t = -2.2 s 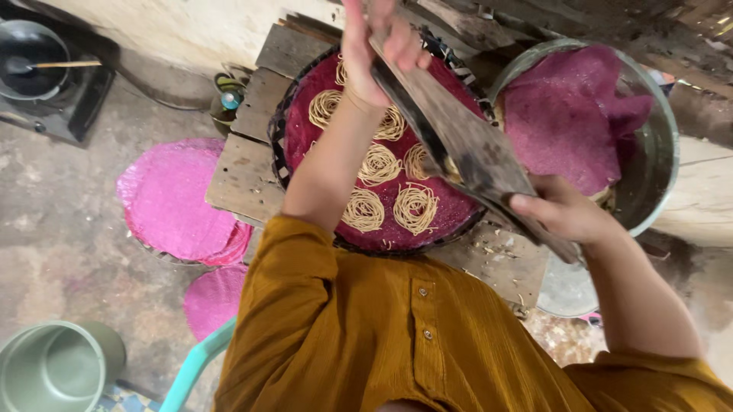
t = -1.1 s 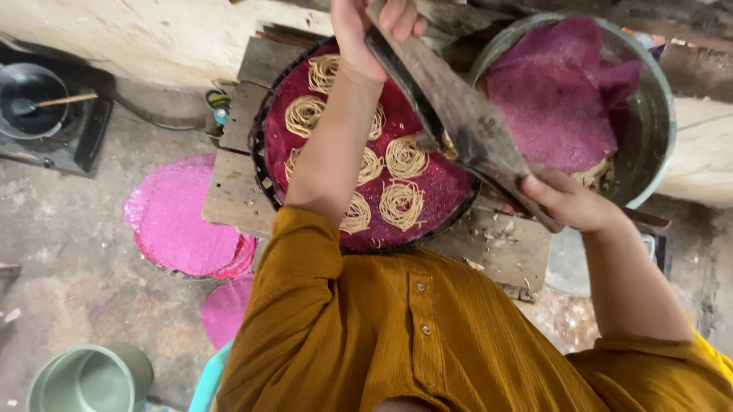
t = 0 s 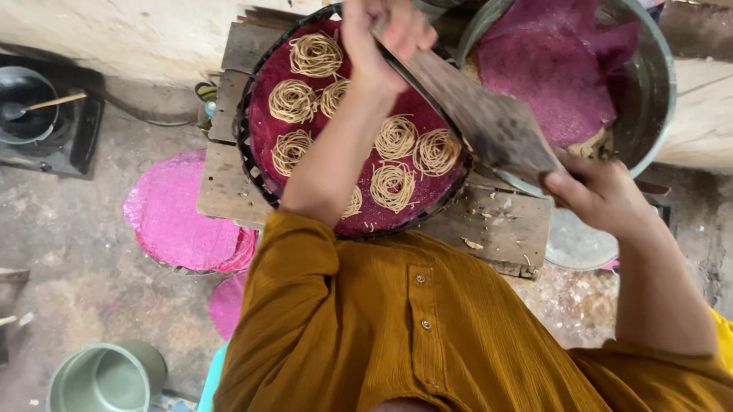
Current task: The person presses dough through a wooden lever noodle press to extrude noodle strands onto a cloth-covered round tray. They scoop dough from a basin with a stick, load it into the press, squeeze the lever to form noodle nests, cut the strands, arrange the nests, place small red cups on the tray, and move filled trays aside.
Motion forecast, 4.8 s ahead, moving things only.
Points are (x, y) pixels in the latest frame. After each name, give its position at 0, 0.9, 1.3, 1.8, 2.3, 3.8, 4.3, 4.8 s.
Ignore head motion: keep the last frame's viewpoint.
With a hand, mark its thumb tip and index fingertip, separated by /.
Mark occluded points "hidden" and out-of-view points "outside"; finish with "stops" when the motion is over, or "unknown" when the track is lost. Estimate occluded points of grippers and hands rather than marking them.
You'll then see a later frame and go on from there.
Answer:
dark wooden press half with metal barrel: (464, 143) (466, 160) (462, 159) (487, 128) (317, 137) (222, 219) (339, 156) (551, 157)
brown wooden press half with plunger: (498, 128) (490, 149) (492, 150) (516, 119) (326, 134) (191, 232) (358, 157) (635, 144)
round woven tray with red cloth: (353, 124) (353, 124) (353, 124) (353, 124) (353, 124) (364, 110) (356, 113) (356, 113)
left hand: outside/(383, 22) (463, 90)/(462, 104) (460, 131)/(462, 139) (445, 118)/(441, 124) (346, 125)/(338, 100) (241, 229)/(228, 212) (359, 159)/(347, 147) (535, 160)/(527, 149)
right hand: (552, 176)/(547, 159) (536, 200)/(522, 203) (537, 202)/(524, 201) (549, 179)/(533, 179) (483, 94)/(485, 79) (461, 163)/(462, 157) (482, 188)/(476, 181) (583, 157)/(609, 132)

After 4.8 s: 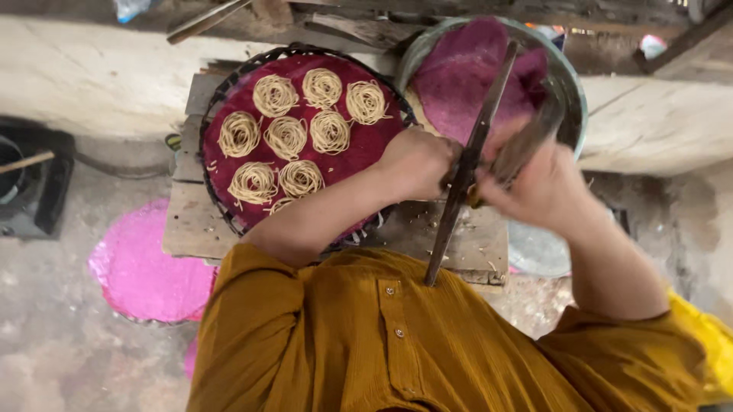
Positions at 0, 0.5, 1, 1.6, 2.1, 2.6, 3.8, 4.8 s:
dark wooden press half with metal barrel: (467, 169) (449, 136) (441, 75) (403, 126) (405, 132) (466, 137) (488, 132) (469, 109)
brown wooden press half with plunger: (521, 149) (650, 150) (536, 108) (466, 144) (463, 149) (483, 159) (461, 177) (455, 167)
long wooden dough stick: (532, 182) (532, 182) (572, 178) (531, 147) (550, 175) (632, 145) (616, 93) (647, 92)
scooped lump of dough: hidden hidden hidden hidden (494, 166) (541, 137) (509, 113) (485, 93)
left hand: (454, 173)/(447, 163) (453, 149)/(453, 141) (476, 108)/(483, 82) (436, 153)/(439, 123) (434, 147)/(436, 124) (469, 151)/(467, 109) (476, 134)/(471, 124) (468, 121)/(457, 116)
right hand: (485, 164)/(498, 140) (717, 133)/outside (548, 167)/(554, 167) (517, 153)/(522, 160) (525, 175)/(516, 175) (634, 165)/(613, 136) (570, 111)/(560, 103) (610, 103)/(620, 82)

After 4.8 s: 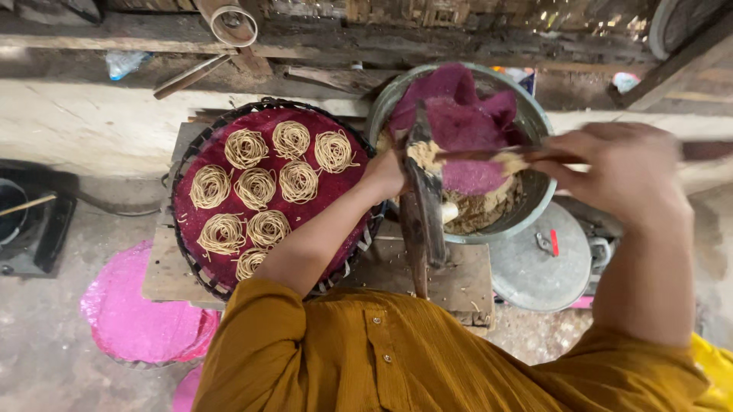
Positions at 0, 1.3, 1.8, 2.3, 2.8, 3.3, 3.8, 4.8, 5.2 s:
dark wooden press half with metal barrel: (424, 162) (360, 128) (330, 113) (432, 179) (420, 192) (154, 191) (198, 276) (256, 246) (272, 262)
brown wooden press half with plunger: (415, 217) (419, 219) (418, 194) (453, 131) (433, 123) (322, 225) (319, 250) (316, 232) (312, 239)
long wooden dough stick: (573, 153) hidden hidden hidden hidden hidden hidden (363, 290) hidden
scooped lump of dough: (425, 156) (360, 125) (328, 110) (283, 130) (226, 155) (152, 188) (200, 279) hidden hidden
left hand: (422, 174)/(414, 168) (381, 162)/(392, 148) (364, 135)/(370, 119) (455, 194)/(447, 185) (443, 203)/(443, 199) (238, 203)/(214, 183) (223, 297)/(214, 244) (225, 236)/(248, 142) (184, 149)/(223, 108)
right hand: (537, 166)/(545, 146) (482, 207)/(483, 198) (485, 242)/(487, 235) (475, 222)/(475, 219) (465, 230)/(468, 230) (495, 221)/(443, 200) (321, 325)/(310, 232) (325, 330)/(297, 269) (371, 300)/(334, 276)

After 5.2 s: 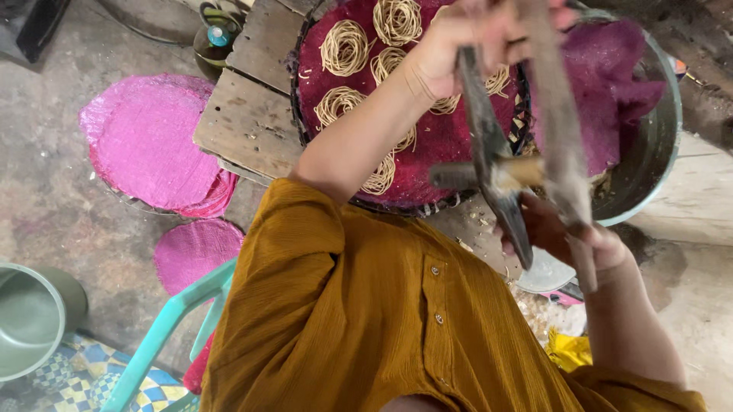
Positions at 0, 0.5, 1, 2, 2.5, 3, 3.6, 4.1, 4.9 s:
dark wooden press half with metal barrel: (493, 169) (486, 160) (478, 146) (529, 117) (523, 99) (490, 99) (505, 113) (512, 115) (575, 137)
brown wooden press half with plunger: (564, 166) (536, 159) (527, 153) (575, 116) (567, 99) (529, 103) (540, 129) (547, 129) (614, 144)
left hand: (500, 20)/outside outside/(463, 8) outside outside outside unknown
right hand: (593, 239)/(508, 201) (558, 230)/(522, 212) (552, 242)/(533, 208) (593, 183)/(558, 187) (585, 169)/(563, 173) (561, 172)/(553, 173) (557, 192)/(546, 178) (563, 191)/(550, 175) (604, 207)/(578, 197)

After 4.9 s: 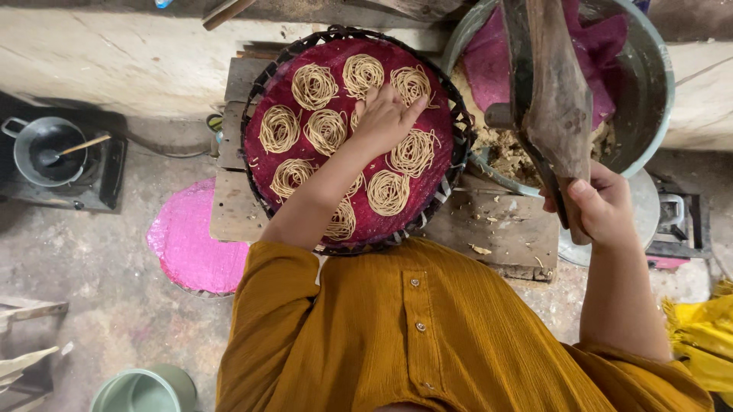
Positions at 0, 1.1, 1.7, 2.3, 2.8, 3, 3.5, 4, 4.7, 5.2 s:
dark wooden press half with metal barrel: (521, 120) (527, 124) (560, 124) (555, 130) (540, 135) (525, 135) hidden hidden hidden hidden
brown wooden press half with plunger: (559, 114) (567, 120) (592, 110) (583, 112) (555, 112) (540, 110) (538, 116) stops
round woven tray with red cloth: (355, 140) (355, 140) (355, 140) (355, 140) (355, 140) (355, 140) (354, 142) (356, 147) (278, 168) (276, 129)
left hand: (425, 98)/(411, 132) (464, 126)/(441, 142) (392, 126)/(377, 154) (369, 98)/(393, 113) (186, 189)/(215, 173) (203, 216)/(222, 204) (302, 201)/(308, 190) (305, 207)/(308, 197) (214, 237)/(225, 213) (249, 201)/(244, 179)
right hand: (579, 182)/(556, 176) (584, 192)/(561, 182) (595, 174)/(572, 181) (587, 176)/(570, 178) (552, 150)/(546, 153) (534, 156)/(534, 144) (511, 163)/(517, 153) (464, 165)/(456, 167) (408, 229)/(393, 188) (505, 133)/(498, 125)

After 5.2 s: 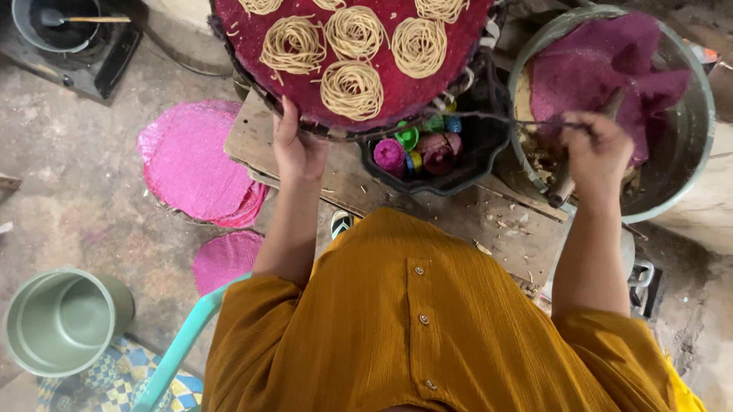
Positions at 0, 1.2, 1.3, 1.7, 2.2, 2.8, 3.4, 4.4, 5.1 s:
round woven tray with red cloth: (355, 23) (389, 10) (388, 10) (396, 12) (396, 8) (416, 67) (426, 66) (423, 73) (426, 58)
small red cup: hidden hidden hidden hidden hidden (497, 140) (372, 126) (353, 118) (353, 118)
small red cup: hidden hidden hidden hidden hidden (523, 154) (390, 133) (496, 137) (514, 126)
stack of small red cups: (441, 151) (462, 119) (461, 125) (446, 147) (432, 145) (525, 139) (389, 124) (503, 125) outside
left hand: (286, 103)/(286, 79) (313, 55)/(315, 37) (313, 55)/(316, 38) (316, 56)/(320, 40) (315, 59)/(322, 42) (342, 135)/(346, 129) (337, 138)/(344, 127) (318, 124)/(335, 118) (343, 101)/(352, 96)
right hand: (569, 129)/(564, 118) (463, 121)/(461, 104) (463, 125)/(458, 109) (450, 148)/(446, 126) (434, 167)/(439, 112) (510, 188)/(494, 126) (388, 157)/(378, 111) (481, 163)/(503, 115) outside

